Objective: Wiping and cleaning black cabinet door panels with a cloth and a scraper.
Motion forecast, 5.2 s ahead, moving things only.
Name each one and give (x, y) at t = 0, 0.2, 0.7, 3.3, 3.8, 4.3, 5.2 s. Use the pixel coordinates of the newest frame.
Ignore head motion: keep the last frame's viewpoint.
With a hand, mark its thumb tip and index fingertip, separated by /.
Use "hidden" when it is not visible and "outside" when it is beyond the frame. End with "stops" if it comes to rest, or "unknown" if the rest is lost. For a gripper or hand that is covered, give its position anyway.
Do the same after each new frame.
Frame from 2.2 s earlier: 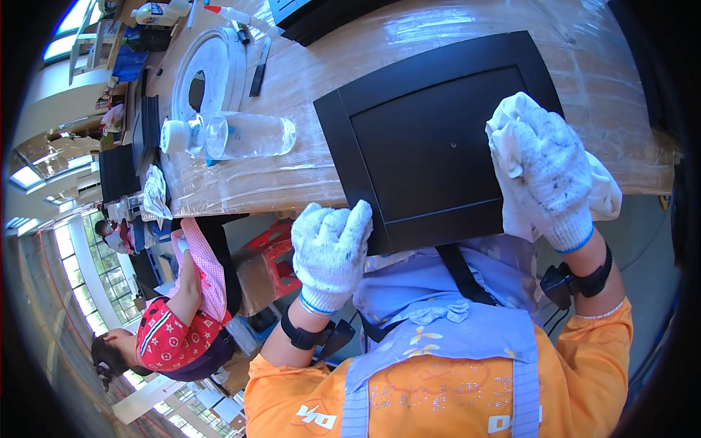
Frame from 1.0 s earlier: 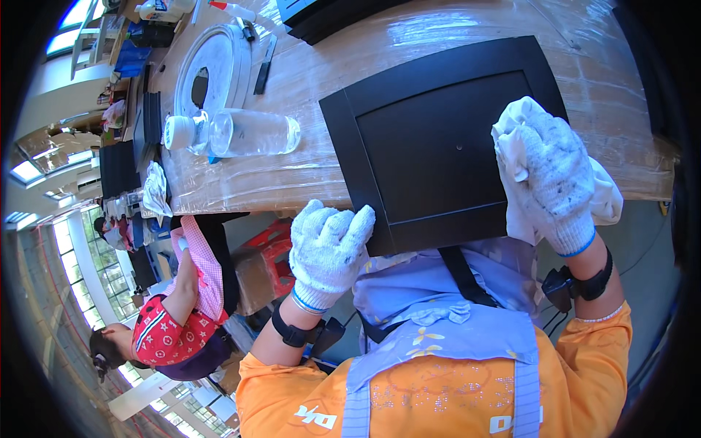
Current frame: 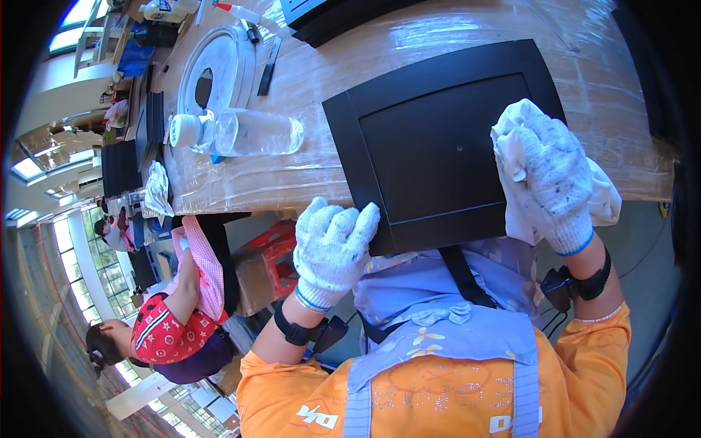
black cabinet door panel: (451, 149) (452, 147) (453, 150) (486, 129) (481, 131) (453, 151) (458, 137)
white cloth: (526, 169) (528, 167) (526, 175) (494, 168) (487, 176) (612, 203) (592, 236)
left hand: (361, 231)/(375, 210) (364, 225)/(378, 205) (348, 174)/(355, 152) (379, 206)/(383, 180) (369, 195)/(382, 175) (365, 210)/(393, 194) (317, 189)/(305, 181)
right hand: (516, 165)/(510, 120) (516, 162)/(511, 122) (515, 166)/(511, 133) (369, 139)/(383, 129) (364, 181)/(362, 115) (622, 201)/(629, 182) (624, 219)/(615, 193)

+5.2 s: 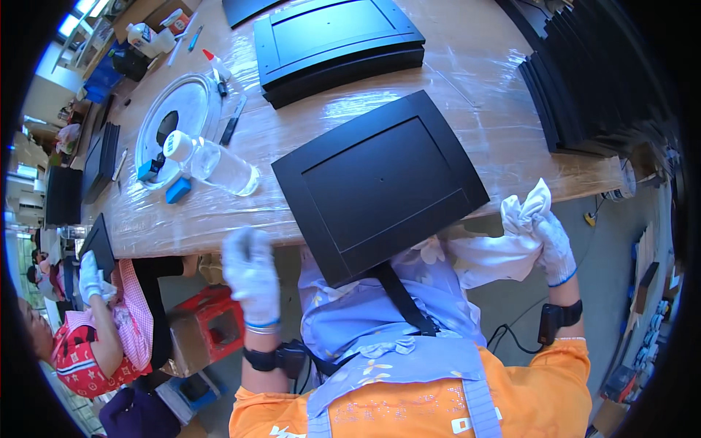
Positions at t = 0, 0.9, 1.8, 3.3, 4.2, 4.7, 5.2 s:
black cabinet door panel: (380, 183) (380, 183) (380, 183) (375, 186) (372, 188) (364, 188) (377, 185)
white cloth: (506, 241) (495, 252) (501, 238) (484, 203) (433, 150) (439, 163) (484, 182)
clear plastic bottle with white cap: (215, 165) (404, 222) (233, 200) (207, 162) stops
left hand: (259, 235)/(247, 229) (368, 253)/(387, 190) (257, 210)/(241, 182) (298, 182)/(272, 158) (289, 189)/(278, 160) (286, 190)/(278, 159) (279, 187)/(272, 159)
right hand: (531, 216)/(519, 203) (528, 233)/(513, 216) (531, 228)/(515, 214) (484, 195)/(490, 191) (395, 129)/(390, 120) (370, 131)/(369, 129) (491, 174)/(485, 145)

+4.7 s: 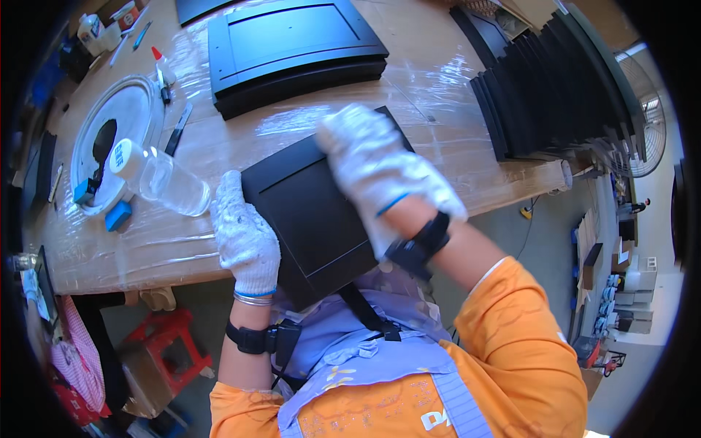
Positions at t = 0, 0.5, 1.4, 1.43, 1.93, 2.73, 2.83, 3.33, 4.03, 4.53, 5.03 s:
black cabinet door panel: (326, 206) (337, 203) (338, 205) (340, 204) (337, 203) (302, 217) (301, 219) (327, 232) (352, 243) (348, 241) (356, 230)
white cloth: (405, 181) (439, 193) (492, 115) (492, 113) (501, 161) stops
thin metal scraper blade: (415, 91) (415, 91) (414, 87) (415, 86) (408, 93) (401, 212) (400, 213) (400, 219) (399, 232) (398, 252) (401, 227)
left hand: (241, 210)/(232, 177) (233, 207)/(226, 176) (236, 222)/(221, 196) (240, 226)/(223, 201) (283, 278)/(265, 260) (72, 306)/(60, 253) (66, 290)/(56, 239) (101, 249)/(88, 203) (124, 250)/(110, 204) (140, 258)/(126, 213) (243, 295)/(223, 254)
right hand: (330, 146)/(328, 144) (445, 185)/(441, 159) (405, 96)/(416, 92) (407, 97)/(419, 94) (409, 101)/(414, 95) (401, 228)/(389, 203) (400, 228)/(388, 203) (399, 233)/(387, 207) (398, 247)/(389, 226) (399, 259)/(389, 239) (398, 243)/(388, 220)

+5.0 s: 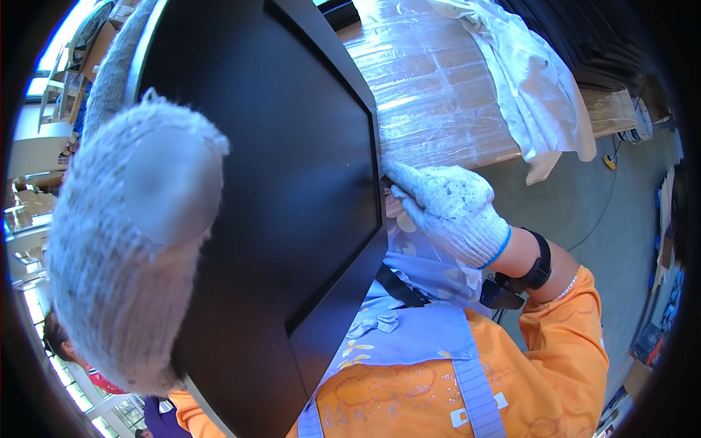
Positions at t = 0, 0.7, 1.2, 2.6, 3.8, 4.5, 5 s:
black cabinet door panel: (296, 197) (287, 207) (285, 209) (271, 206) (265, 207) (248, 201) (289, 228)
thin metal scraper blade: (387, 183) (384, 208) (382, 214) (383, 203) (385, 224) (383, 221) (427, 172)
left hand: (213, 264)/(205, 230) (221, 273)/(215, 240) (150, 265)/(145, 238) (114, 262)/(112, 243) (109, 271)/(107, 255) (121, 272)/(119, 258) (188, 293)/(200, 268)
right hand: (400, 201)/(385, 175) (399, 224)/(388, 199) (400, 228)/(389, 203) (408, 218)/(385, 186) (415, 237)/(393, 206) (415, 240)/(393, 204) (435, 256)/(420, 261)

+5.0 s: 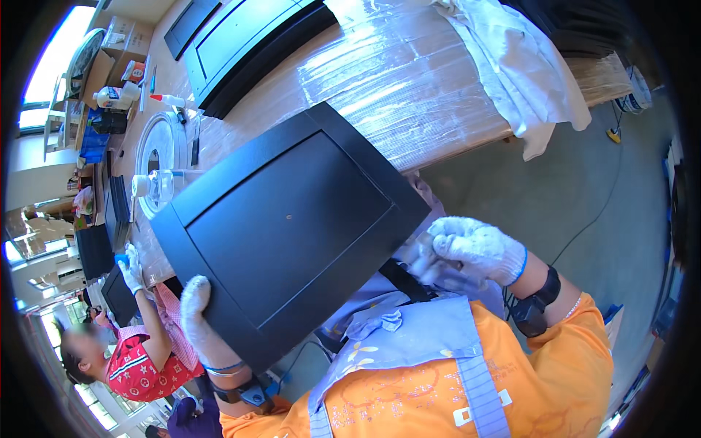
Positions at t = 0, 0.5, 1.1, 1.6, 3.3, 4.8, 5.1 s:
black cabinet door panel: (289, 222) (384, 170) (366, 208) (359, 208) (366, 211) stops
thin metal scraper blade: (414, 158) (453, 94) (316, 145) (301, 186) (303, 195) (304, 202) (301, 196)
left hand: (198, 286)/(209, 263) (334, 303)/(341, 255) (326, 269)/(347, 249) (307, 277)/(340, 255) (312, 273)/(322, 257) stops
right hand: (433, 242)/(419, 248) (464, 96)/(445, 102) (325, 154)/(326, 146) (318, 198)/(300, 174) (323, 198)/(296, 179) (325, 207)/(301, 188) (320, 205)/(301, 187)

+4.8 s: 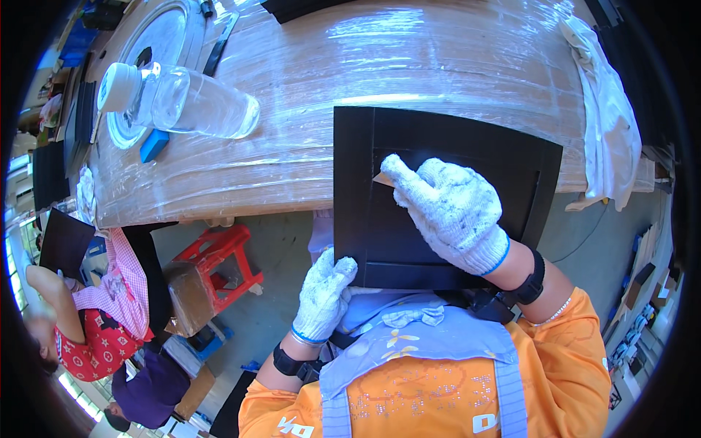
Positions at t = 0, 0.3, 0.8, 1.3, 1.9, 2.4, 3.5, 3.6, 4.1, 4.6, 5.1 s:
thin metal scraper blade: (384, 178) (385, 170) (384, 176) (383, 181) (381, 188) (381, 187) (381, 188) (379, 197) (396, 162) (384, 162) (382, 164)
right hand: (406, 193)/(392, 161) (404, 190)/(394, 160) (405, 191)/(392, 163) (405, 195)/(391, 168) (401, 202)/(391, 180) (406, 198)/(392, 175) (402, 202)/(391, 178) (403, 206)/(389, 180) (411, 189)/(399, 152) (410, 184)/(392, 153) (413, 186)/(389, 153)

